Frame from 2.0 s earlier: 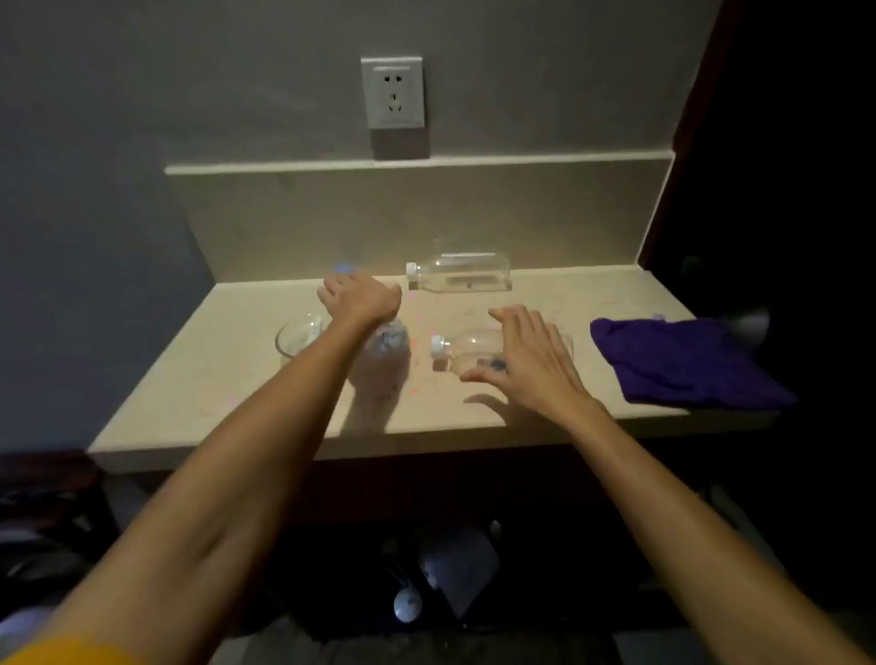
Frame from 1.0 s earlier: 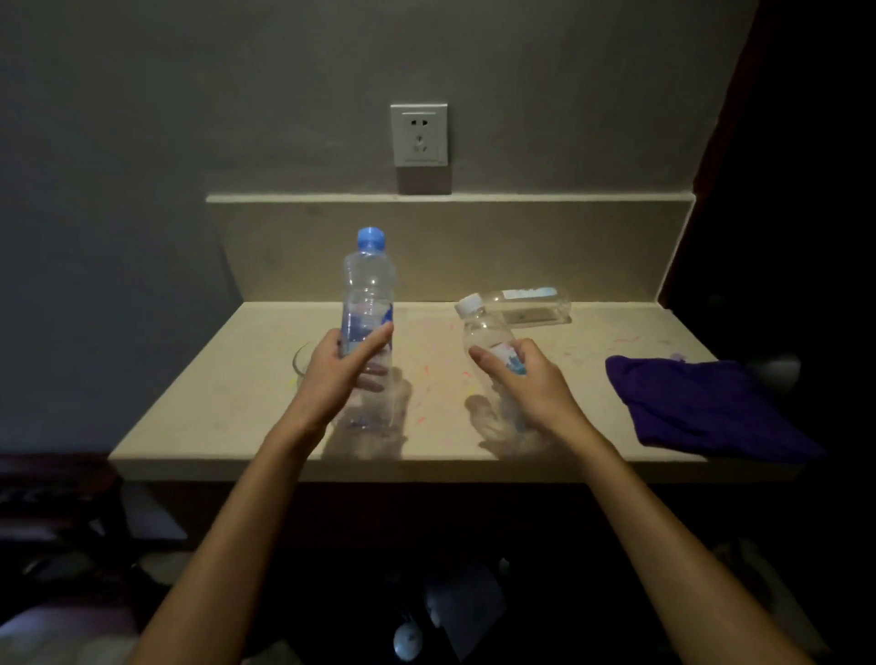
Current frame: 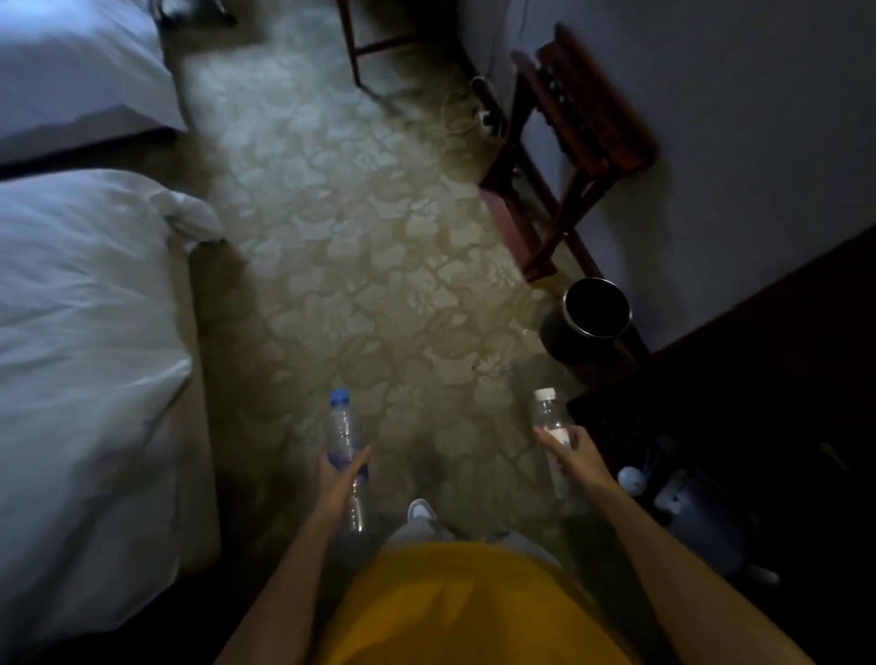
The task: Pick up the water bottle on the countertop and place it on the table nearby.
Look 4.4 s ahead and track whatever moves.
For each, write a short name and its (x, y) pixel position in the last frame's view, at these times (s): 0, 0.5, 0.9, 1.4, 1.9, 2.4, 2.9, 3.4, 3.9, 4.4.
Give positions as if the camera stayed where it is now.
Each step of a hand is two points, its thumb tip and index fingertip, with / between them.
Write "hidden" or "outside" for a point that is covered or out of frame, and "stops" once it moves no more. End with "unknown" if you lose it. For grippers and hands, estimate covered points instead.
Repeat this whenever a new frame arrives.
clear bottle with blue cap: (348, 459) (293, 336) (242, 265) (212, 73) outside outside outside outside outside outside
small clear bottle with white cap: (557, 441) (486, 335) (386, 155) (359, 76) outside outside outside outside outside outside
left hand: (374, 454)/(358, 457) (317, 340)/(302, 340) (266, 266)/(252, 284) (227, 65)/(218, 86) outside/(183, 1) outside outside outside outside outside
right hand: (537, 439)/(554, 439) (465, 328)/(482, 338) (371, 152)/(385, 160) (343, 69)/(360, 81) outside outside outside outside outside outside

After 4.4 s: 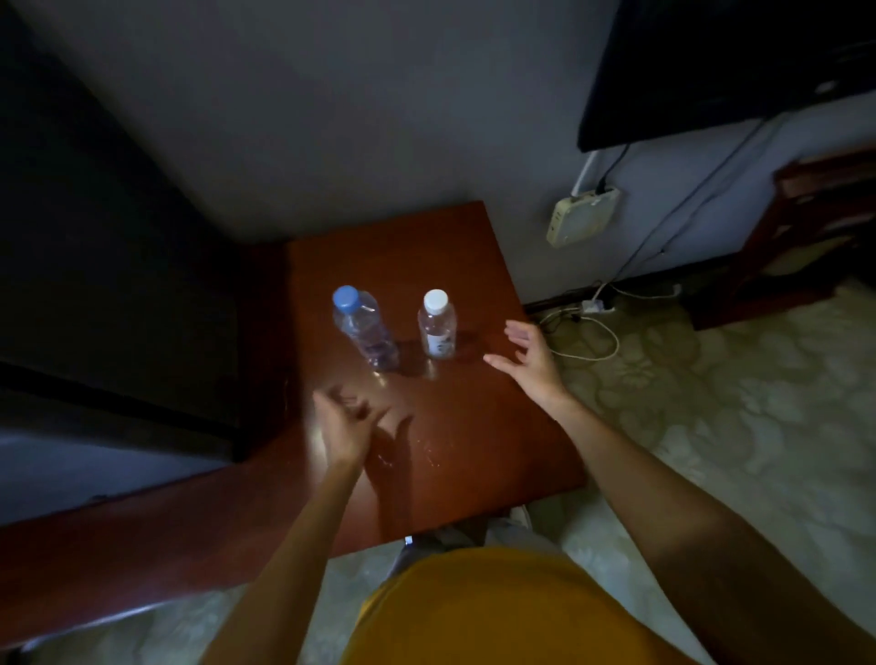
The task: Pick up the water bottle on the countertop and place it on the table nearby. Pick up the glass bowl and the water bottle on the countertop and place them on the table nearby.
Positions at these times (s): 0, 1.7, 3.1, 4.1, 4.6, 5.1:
left hand: (392, 411)/(348, 390) outside outside outside outside outside
right hand: (485, 364)/(507, 329) outside outside outside outside outside

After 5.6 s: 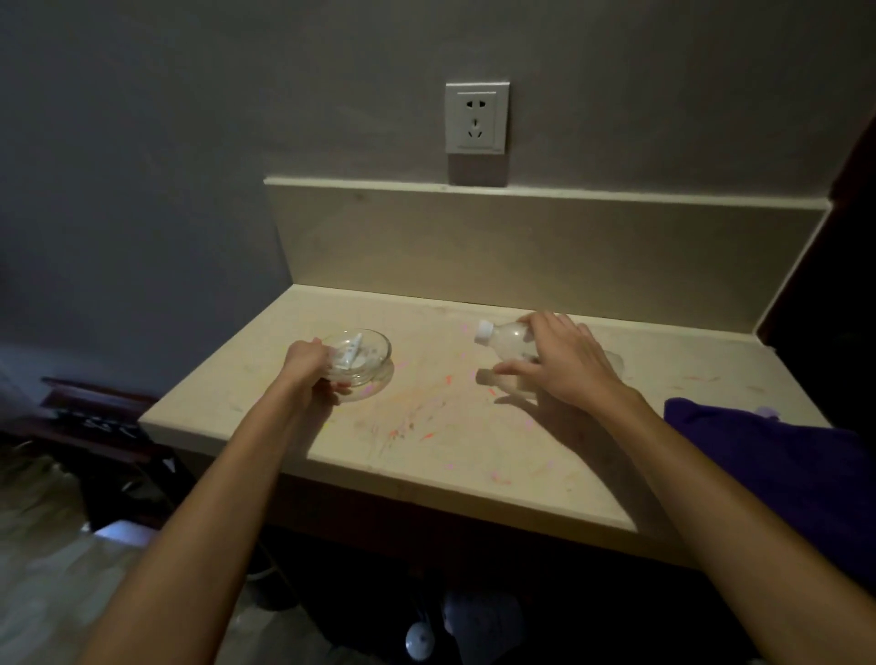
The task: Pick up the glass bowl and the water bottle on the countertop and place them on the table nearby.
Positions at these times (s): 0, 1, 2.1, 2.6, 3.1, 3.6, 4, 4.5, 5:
clear bottle with white cap: (547, 348) outside outside outside outside outside outside outside outside
small glass bowl: (355, 358) outside outside outside outside outside outside outside outside
left hand: (319, 349)/(334, 361) outside outside outside outside outside outside outside outside
right hand: (492, 366)/(520, 330) outside outside outside outside outside outside outside outside

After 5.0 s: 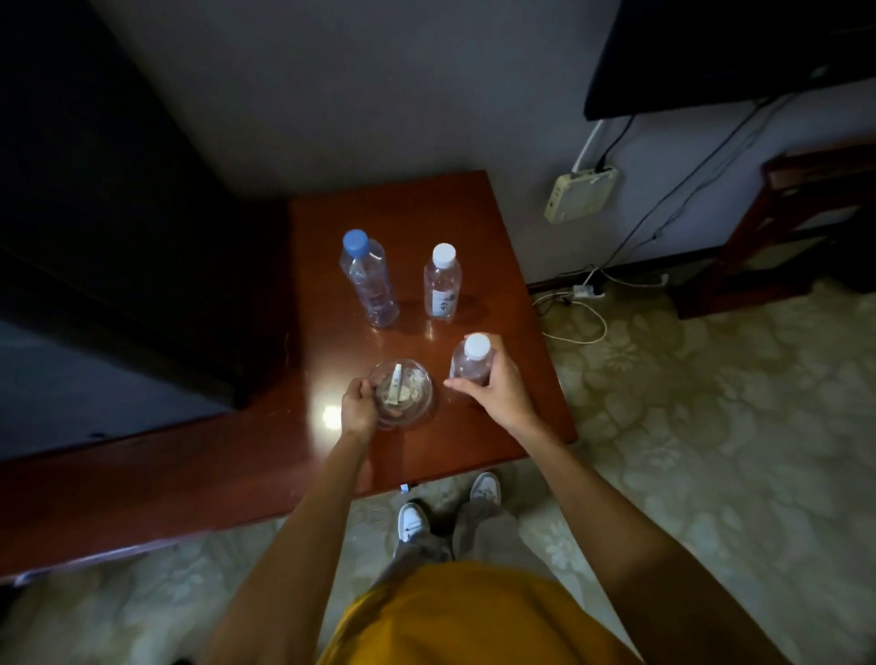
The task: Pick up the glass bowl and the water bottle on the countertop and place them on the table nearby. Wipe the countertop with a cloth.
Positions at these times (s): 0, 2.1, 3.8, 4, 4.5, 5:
left hand: (364, 388)/(375, 395) (800, 458)/(787, 469) outside outside outside outside
right hand: (446, 385)/(474, 343) outside outside outside outside outside

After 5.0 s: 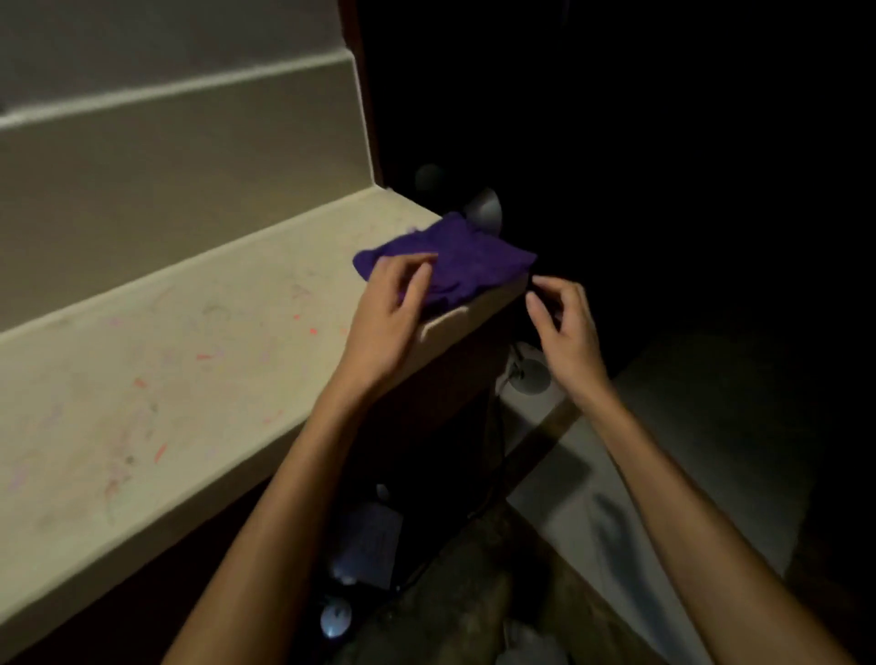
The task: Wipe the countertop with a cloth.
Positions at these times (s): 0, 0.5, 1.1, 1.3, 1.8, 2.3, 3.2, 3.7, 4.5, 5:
purple cloth: (446, 263) (433, 278) (389, 232) (389, 231) (405, 312) (312, 252) (328, 337) (244, 277) (242, 348) (183, 308)
left hand: (427, 270)/(439, 264) (441, 250)/(408, 239) (383, 207)/(369, 201) (379, 207)/(367, 200) (391, 299)/(377, 284) (293, 233)/(278, 224) (308, 320)/(285, 294) (225, 262)/(208, 252) (217, 334)/(192, 319) (159, 296)/(141, 282)
right hand: (532, 301)/(534, 289) (455, 248)/(444, 223) (400, 206)/(400, 186) (398, 209)/(397, 189) (412, 270)/(402, 246) (312, 231)/(313, 212) (321, 304)/(311, 270) (243, 257)/(240, 239) (236, 320)/(223, 292) (179, 291)/(179, 267)

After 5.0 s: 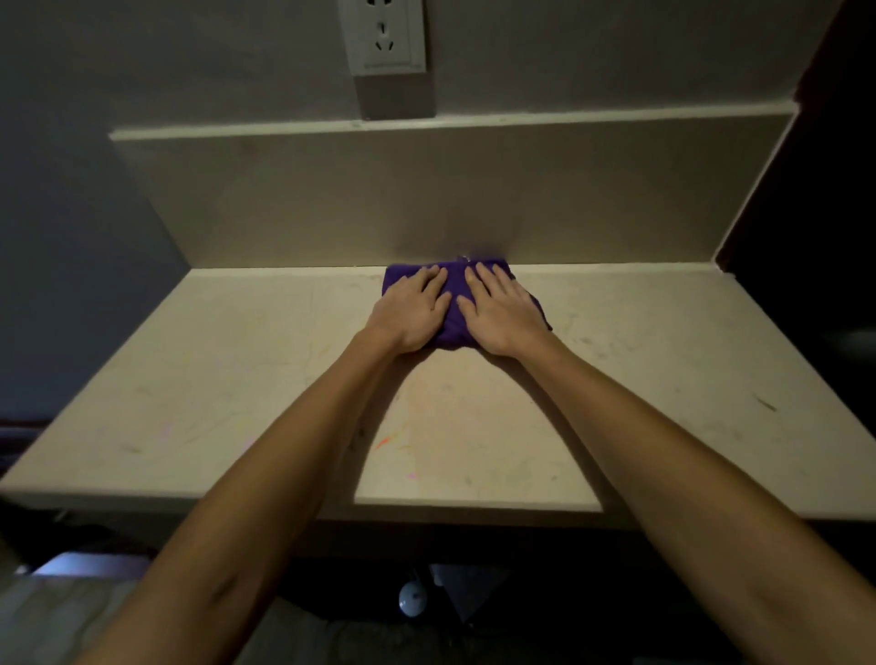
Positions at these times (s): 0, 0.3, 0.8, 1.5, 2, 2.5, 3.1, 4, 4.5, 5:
purple cloth: (457, 303) (432, 414) (402, 328) (348, 417) (337, 347) (326, 313) (255, 406) (158, 439) (222, 309) (157, 389)
left hand: (448, 292)/(441, 270) (413, 404)/(407, 363) (384, 313)/(385, 291) (323, 410)/(333, 368) (321, 332)/(321, 305) (308, 302)/(313, 283) (237, 392)/(253, 347) (117, 439)/(154, 399) (194, 301)/(208, 279) (117, 387)/(155, 352)
right hand: (463, 294)/(474, 269) (439, 404)/(446, 358) (406, 318)/(422, 289) (352, 411)/(372, 363) (337, 334)/(353, 302) (325, 307)/(347, 282) (254, 392)/(286, 348) (155, 438)/(190, 388) (215, 300)/(242, 278) (146, 382)/(183, 343)

